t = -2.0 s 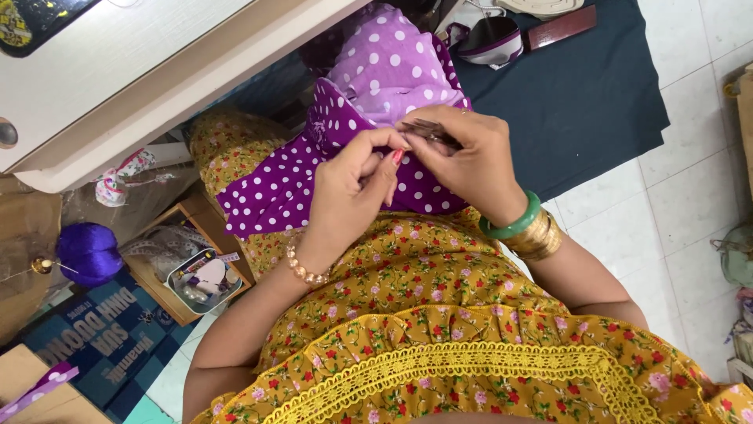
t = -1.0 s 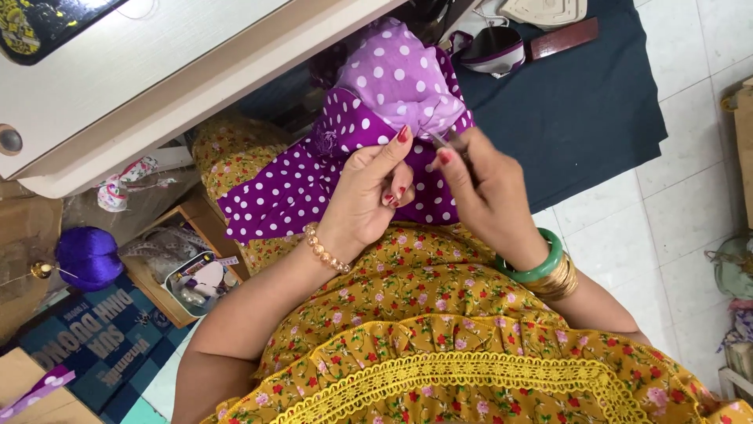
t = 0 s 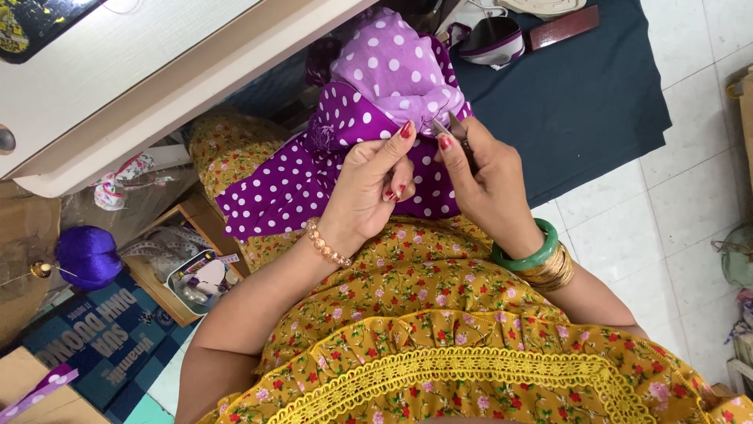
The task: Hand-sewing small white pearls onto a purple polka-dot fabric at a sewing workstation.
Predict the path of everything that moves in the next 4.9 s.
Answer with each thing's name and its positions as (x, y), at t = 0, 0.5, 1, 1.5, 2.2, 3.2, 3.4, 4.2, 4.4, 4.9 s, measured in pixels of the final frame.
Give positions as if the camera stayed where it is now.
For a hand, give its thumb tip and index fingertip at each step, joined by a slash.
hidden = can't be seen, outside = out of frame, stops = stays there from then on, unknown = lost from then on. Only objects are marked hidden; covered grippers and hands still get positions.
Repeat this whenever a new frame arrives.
metal thread snips: (456, 134) (449, 137) (450, 134) (460, 126) (498, 113) (498, 118) (496, 127) (460, 125) (459, 119) (468, 120)
left hand: (409, 122)/(410, 178) (409, 124)/(410, 177) (415, 129)/(413, 178) (423, 129)/(428, 179) (401, 130)/(400, 169) (419, 146)/(414, 180) (417, 141)/(401, 138) (398, 113)/(407, 113) (395, 114)/(404, 114) (395, 122)/(401, 117)
right hand: (449, 134)/(440, 157) (443, 140)/(439, 161) (439, 134)/(434, 160) (458, 125)/(440, 152) (470, 104)/(463, 104) (457, 107)/(455, 109) (452, 116)/(451, 118) (421, 119)/(422, 107) (427, 115)/(425, 117) (434, 119)/(438, 115)

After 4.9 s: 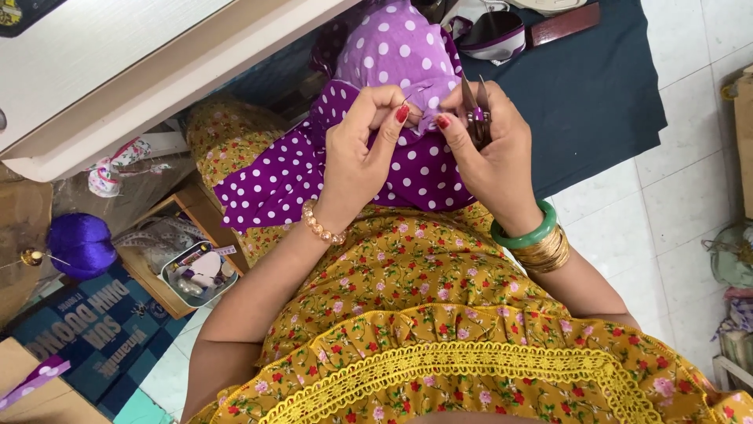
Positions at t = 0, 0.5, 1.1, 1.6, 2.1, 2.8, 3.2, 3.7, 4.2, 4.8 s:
purple polka-dot garment: (372, 120) (371, 121) (372, 118) (373, 118) (375, 118) (376, 118) (376, 116) (373, 122) (393, 125) (397, 128)
metal thread snips: (476, 113) (479, 120) (479, 129) (460, 141) (450, 137) (449, 138) (460, 136) (479, 132) (478, 57) (471, 110)
left hand: (403, 113)/(408, 108) (406, 108)/(413, 109) (405, 122)/(414, 128) (406, 120)/(411, 124) (412, 126)/(419, 127) (423, 135)/(428, 134) (411, 141)/(416, 144) (409, 161)/(392, 126) (388, 94)/(370, 86) (413, 137)/(397, 105)
right hand: (442, 111)/(446, 107) (442, 122)/(437, 133) (483, 130)/(478, 125) (451, 150)/(457, 138) (442, 147)/(459, 133) (441, 145)/(455, 136) (459, 140)/(459, 137) (444, 132)/(453, 110) (446, 88)/(449, 81) (432, 106)/(430, 101)

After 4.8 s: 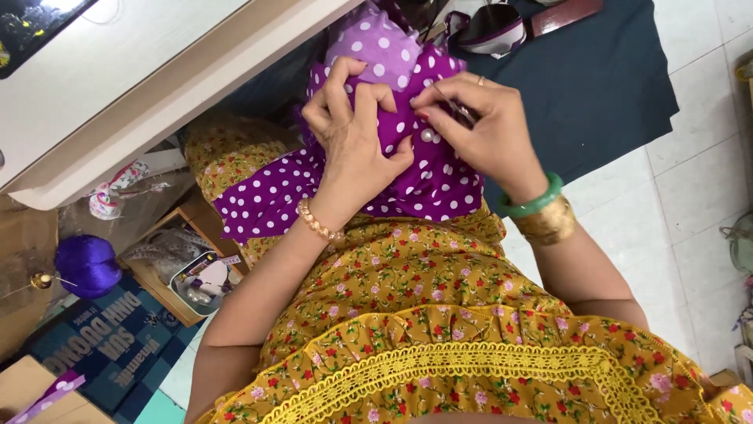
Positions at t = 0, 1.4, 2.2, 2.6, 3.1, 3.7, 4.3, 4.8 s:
purple polka-dot garment: (388, 132) (395, 131) (405, 133) (399, 133) stops
metal thread snips: (459, 111) (459, 99) (484, 129) (456, 130) (454, 130) (449, 127) (505, 84) (436, 120)
left hand: (406, 140)/(387, 110) (400, 145)/(386, 121) (398, 101)/(404, 78) (396, 122)/(393, 79) (398, 130)/(390, 89) (390, 138)/(389, 95) (390, 139)/(387, 94) (393, 121)/(385, 91)
right hand: (420, 109)/(418, 104) (436, 111)/(433, 118) (452, 124)/(446, 118) (422, 136)/(437, 100) (420, 137)/(436, 101) (420, 120)/(426, 109) (474, 93)/(467, 111) (416, 112)/(421, 98)

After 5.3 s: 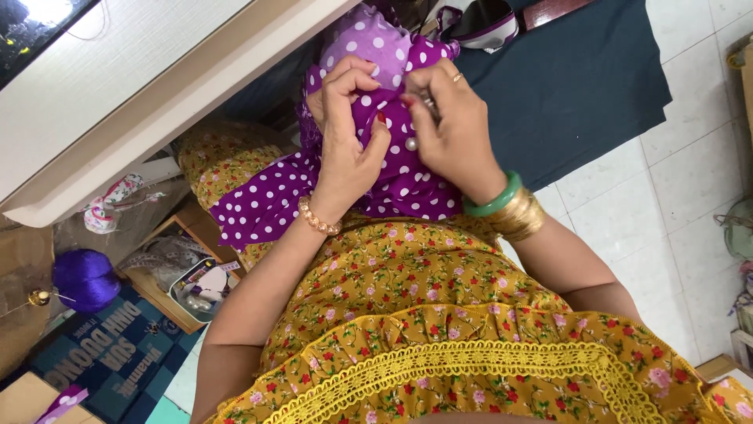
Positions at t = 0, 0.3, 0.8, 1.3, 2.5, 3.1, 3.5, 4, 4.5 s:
metal thread snips: (429, 106) (466, 98) (448, 112) (423, 131) (437, 130) (447, 137) (510, 95) (517, 56) hidden
left hand: (374, 122)/(373, 90) (381, 126)/(374, 87) (382, 124)/(384, 83) (379, 112)/(395, 83) (395, 117)/(394, 120) (364, 101)/(375, 89) (351, 123)/(342, 104) (301, 106)/(298, 95) (259, 53)/(270, 53)
right hand: (416, 98)/(411, 92) (453, 99)/(444, 117) (430, 117)/(430, 113) (410, 133)/(430, 181) (426, 133)/(430, 182) (432, 143)/(427, 171) (474, 102)/(476, 119) (492, 48)/(487, 73) (478, 18)/(486, 1)

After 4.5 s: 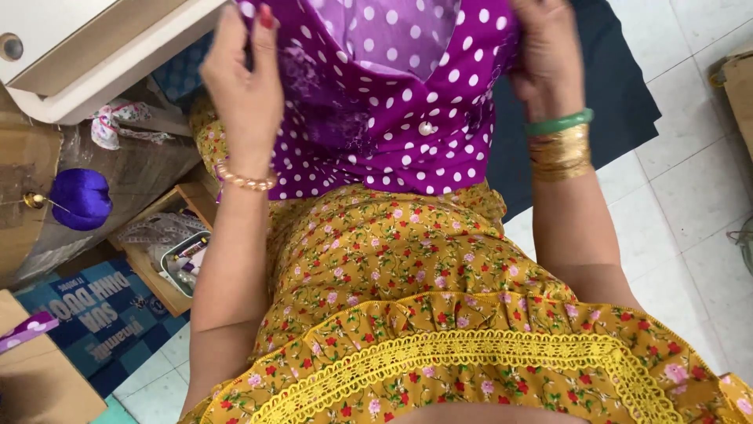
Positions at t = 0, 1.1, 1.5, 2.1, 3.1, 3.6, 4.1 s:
purple polka-dot garment: (382, 100) (388, 91) (378, 93) (375, 98) (367, 113) (373, 112) (371, 102)
metal thread snips: hidden (483, 66) (449, 114) (446, 99) (439, 129) (441, 166) (453, 153)
left hand: (266, 14)/(277, 16) (387, 74)/(393, 66) (381, 106)/(389, 71) (374, 123)/(379, 69) (350, 98)/(361, 72) (317, 104)/(313, 109) (309, 64)/(289, 67)
right hand: outside (447, 45)/(442, 55) (419, 107)/(414, 100) (418, 95)/(410, 77) (408, 139)/(409, 123) (425, 158)/(420, 137) (442, 135)/(437, 127)

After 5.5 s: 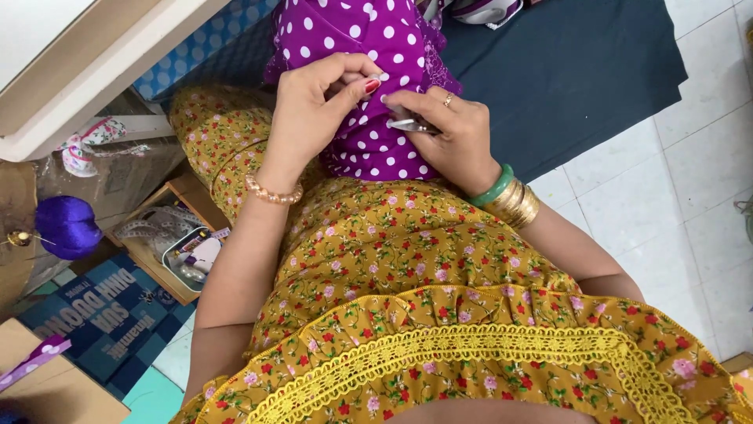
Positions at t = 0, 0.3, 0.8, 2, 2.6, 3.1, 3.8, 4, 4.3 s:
purple polka-dot garment: (371, 85) (367, 88) (378, 87) (376, 79) (368, 91) (372, 99) (388, 82) (383, 79) (370, 80)
metal thread snips: (414, 124) (423, 126) (421, 55) (478, 91) (501, 99) (470, 75) (482, 58) (478, 47) (465, 50)
left hand: (369, 82)/(379, 72) (371, 88)/(376, 80) (356, 84)/(361, 85) (380, 144)/(356, 140) (386, 135)/(377, 110) (397, 147)/(367, 95) (404, 142)/(382, 62) (398, 143)/(381, 75) (411, 112)/(395, 78)
right hand: (397, 110)/(392, 95) (406, 111)/(401, 106) (388, 64)/(391, 55) (436, 114)/(466, 103) (461, 108)/(488, 106) (426, 88)/(446, 72) (448, 58)/(465, 58) (441, 51)/(458, 49) (425, 62)/(445, 52)

